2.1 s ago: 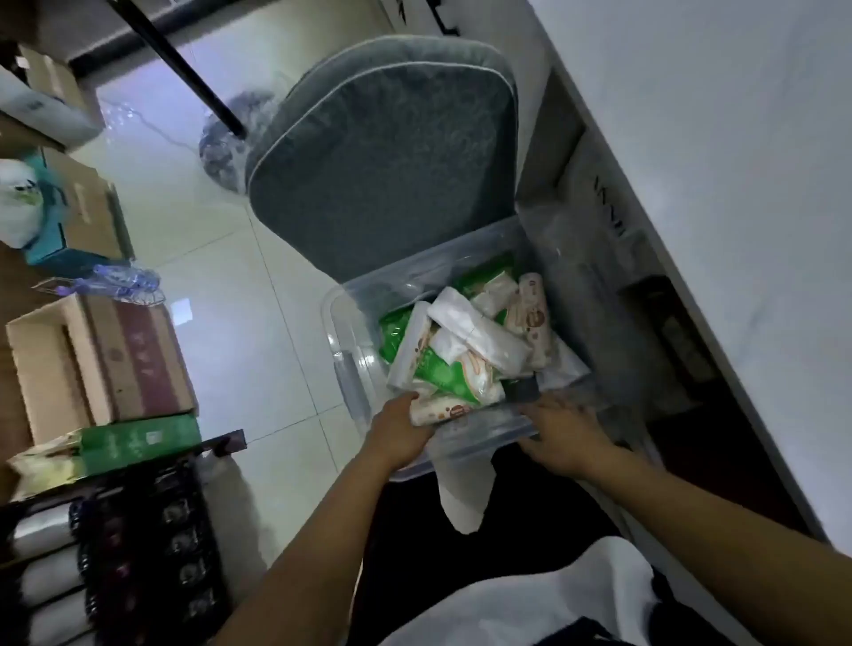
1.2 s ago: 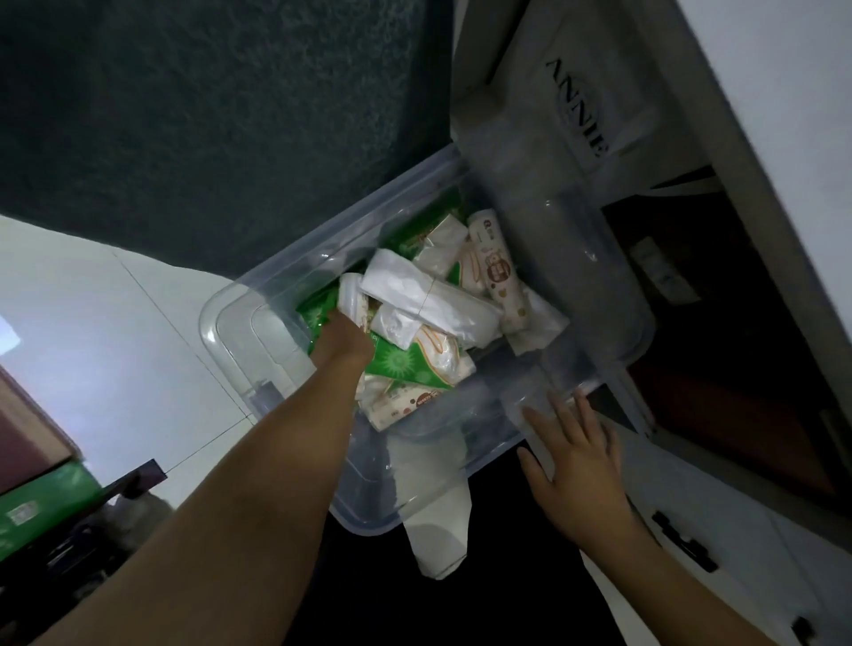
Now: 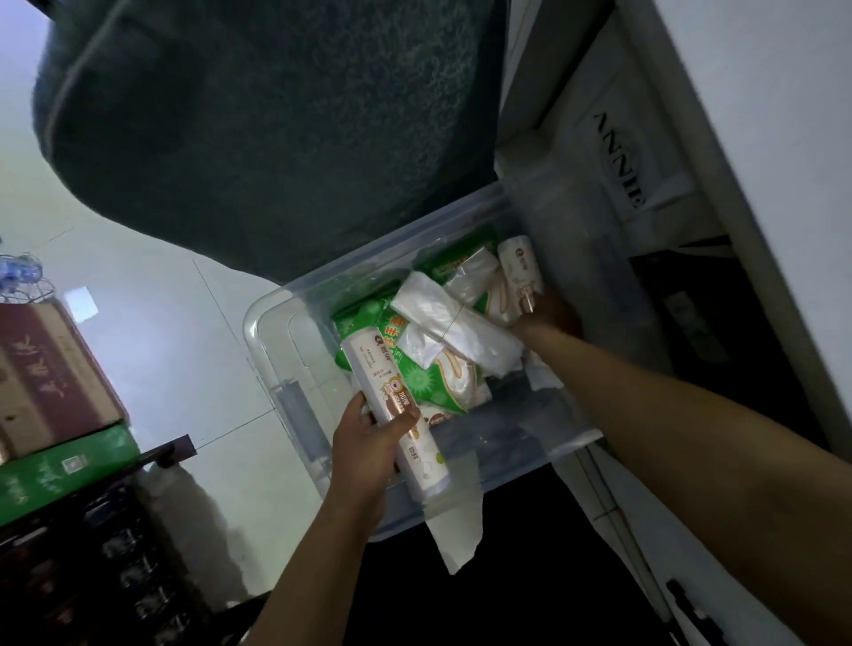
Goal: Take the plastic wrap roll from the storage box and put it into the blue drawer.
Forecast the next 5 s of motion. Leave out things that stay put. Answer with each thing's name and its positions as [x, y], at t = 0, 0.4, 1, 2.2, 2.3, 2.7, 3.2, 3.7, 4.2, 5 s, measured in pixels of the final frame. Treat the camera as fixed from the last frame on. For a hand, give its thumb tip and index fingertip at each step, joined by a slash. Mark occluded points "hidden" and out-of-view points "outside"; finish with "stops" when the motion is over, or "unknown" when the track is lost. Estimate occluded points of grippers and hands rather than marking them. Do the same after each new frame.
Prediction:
plastic wrap roll with cartoon label: [395, 413] [383, 429] [387, 616] outside outside hidden outside outside hidden hidden
plastic wrap roll with cartoon label: [524, 284] [515, 335] [651, 611] outside outside outside outside outside outside outside
left hand: [416, 414]/[396, 390] [410, 441]/[375, 400] outside/[382, 558] outside outside unknown
right hand: [515, 316]/[538, 295] [505, 376]/[522, 327] outside/[664, 616] outside outside unknown

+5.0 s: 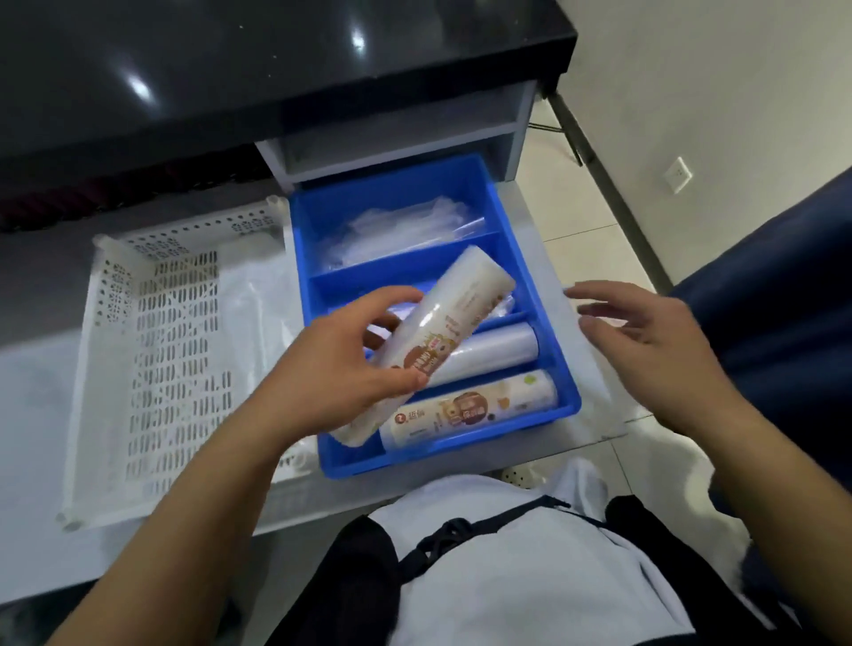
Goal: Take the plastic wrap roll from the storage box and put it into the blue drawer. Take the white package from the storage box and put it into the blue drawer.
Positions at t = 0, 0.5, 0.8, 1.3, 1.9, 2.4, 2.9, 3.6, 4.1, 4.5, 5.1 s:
plastic wrap roll with cartoon label: [426, 345] [502, 354] [513, 349] [523, 358] outside stops
left hand: [434, 379]/[433, 292] [469, 388]/[489, 329] [472, 385]/[490, 327] [490, 398]/[486, 324] outside outside outside outside outside outside outside
right hand: [586, 316]/[567, 287] [559, 386]/[542, 344] [552, 395]/[535, 353] [547, 411]/[525, 361] outside outside outside outside outside outside outside

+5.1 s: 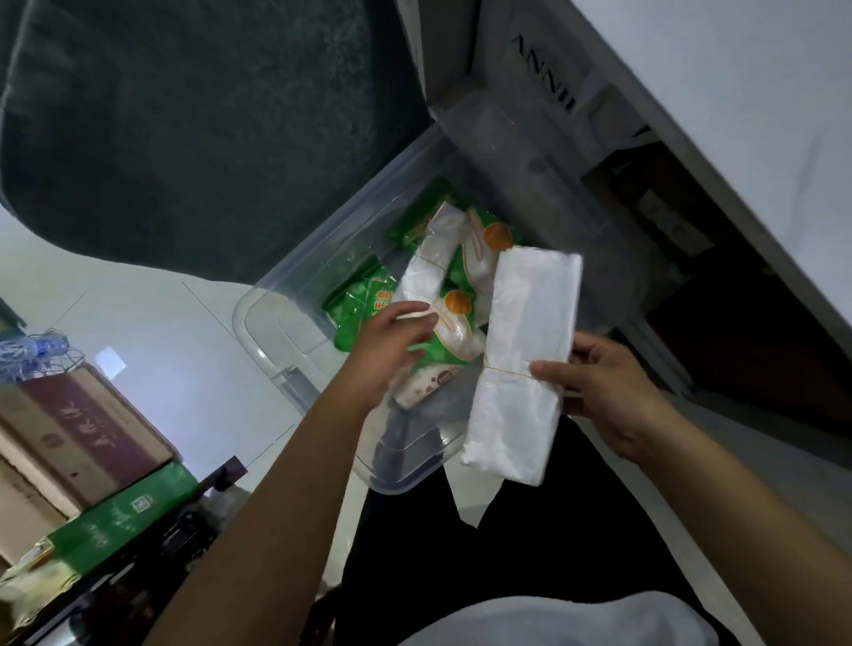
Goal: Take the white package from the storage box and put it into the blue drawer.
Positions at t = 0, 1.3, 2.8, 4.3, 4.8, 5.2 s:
wide white pack of plastic bags: [523, 364] [647, 393] outside hidden hidden outside
narrow white pack of plastic bags: [429, 260] [449, 417] outside hidden hidden outside
left hand: [437, 323]/[433, 311] [420, 432]/[411, 400] outside unknown
right hand: [528, 369]/[525, 342] [680, 402]/[665, 351] outside unknown

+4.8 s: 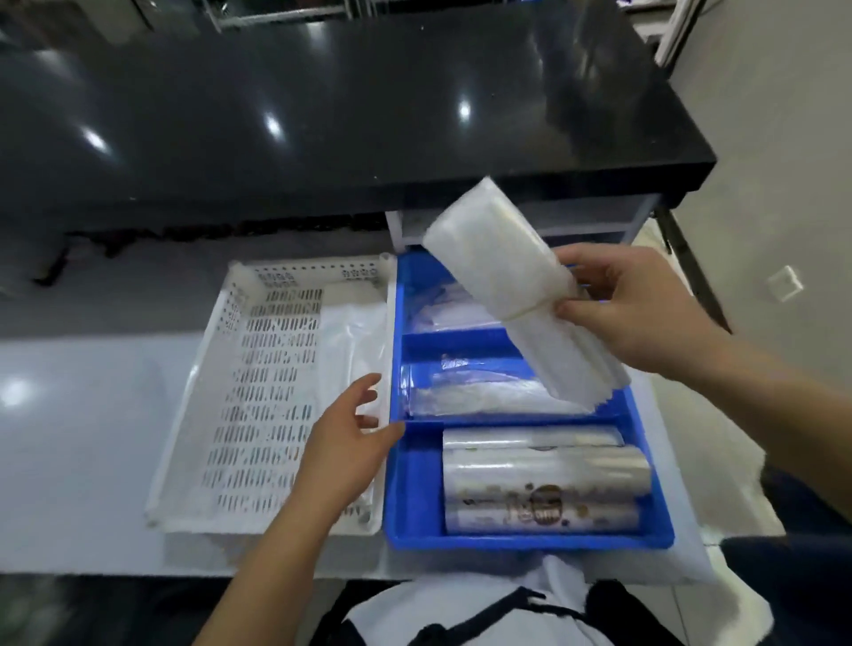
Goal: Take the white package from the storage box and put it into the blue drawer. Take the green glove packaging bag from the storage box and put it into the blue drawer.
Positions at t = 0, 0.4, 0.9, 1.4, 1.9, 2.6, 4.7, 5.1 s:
wide white pack of plastic bags: [527, 298] [497, 356] [496, 372] [490, 358] [487, 359] hidden hidden hidden
narrow white pack of plastic bags: [520, 305] [491, 365] [493, 382] [487, 369] [483, 369] hidden hidden hidden
left hand: [404, 418]/[383, 368] [400, 437]/[381, 380] [397, 443]/[384, 380] [398, 439]/[383, 381] [394, 441]/[370, 386] outside unknown
right hand: [548, 308]/[524, 264] [515, 352]/[487, 346] [507, 351]/[476, 354] [506, 366]/[494, 338] [459, 373]/[460, 336] outside outside outside

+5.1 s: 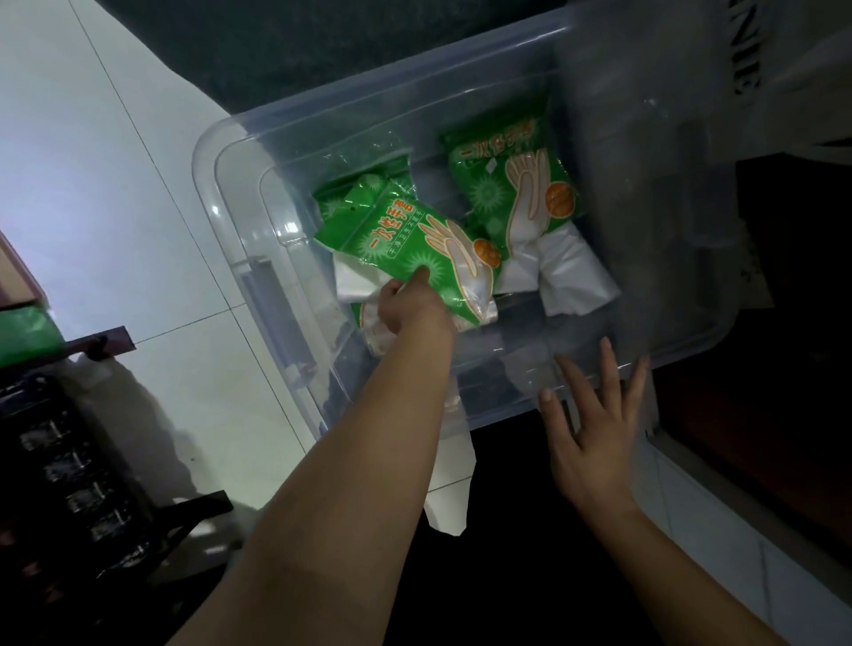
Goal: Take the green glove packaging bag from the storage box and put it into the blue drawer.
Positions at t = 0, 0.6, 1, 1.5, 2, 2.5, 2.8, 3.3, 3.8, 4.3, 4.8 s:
green disposable glove bag: [415, 253] [447, 274] hidden outside [753, 433] [777, 411] outside hidden hidden outside outside
green disposable glove bag with price sticker: [514, 184] [514, 184] [514, 184] [514, 184] [514, 184] [521, 179] [523, 183] outside outside outside outside
left hand: [433, 268]/[420, 268] [421, 298]/[400, 270] [621, 444]/[567, 268] [583, 393]/[561, 309] [484, 259]/[472, 249] [495, 197]/[490, 197] [505, 223]/[490, 205] [832, 249]/[833, 155] outside outside outside
right hand: [548, 390]/[557, 358] [579, 358]/[603, 297] [832, 374]/[772, 248] [738, 453]/[722, 399] [648, 433]/[654, 411] [665, 429]/[684, 408] [702, 441]/[716, 410] outside outside outside outside

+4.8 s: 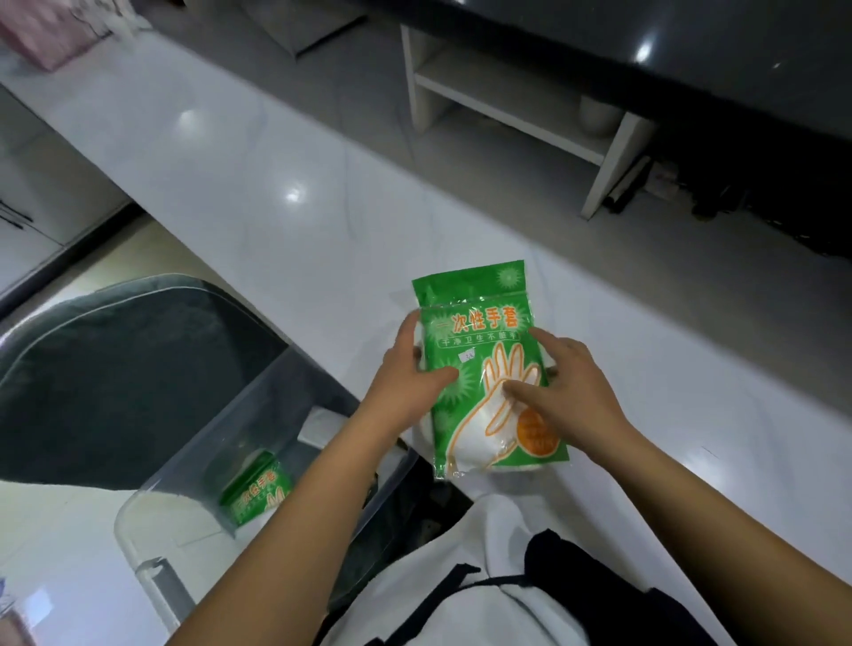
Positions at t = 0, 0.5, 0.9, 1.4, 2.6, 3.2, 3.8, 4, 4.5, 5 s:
green disposable glove bag: [493, 373] [490, 410] [438, 557] outside hidden hidden outside outside outside outside
green disposable glove bag with price sticker: [486, 369] [485, 405] [436, 541] outside hidden hidden outside outside outside outside
left hand: [455, 370]/[427, 307] [432, 431]/[430, 382] [344, 603]/[372, 517] outside unknown
right hand: [503, 385]/[524, 330] [524, 424]/[518, 405] [487, 602]/[489, 526] outside unknown

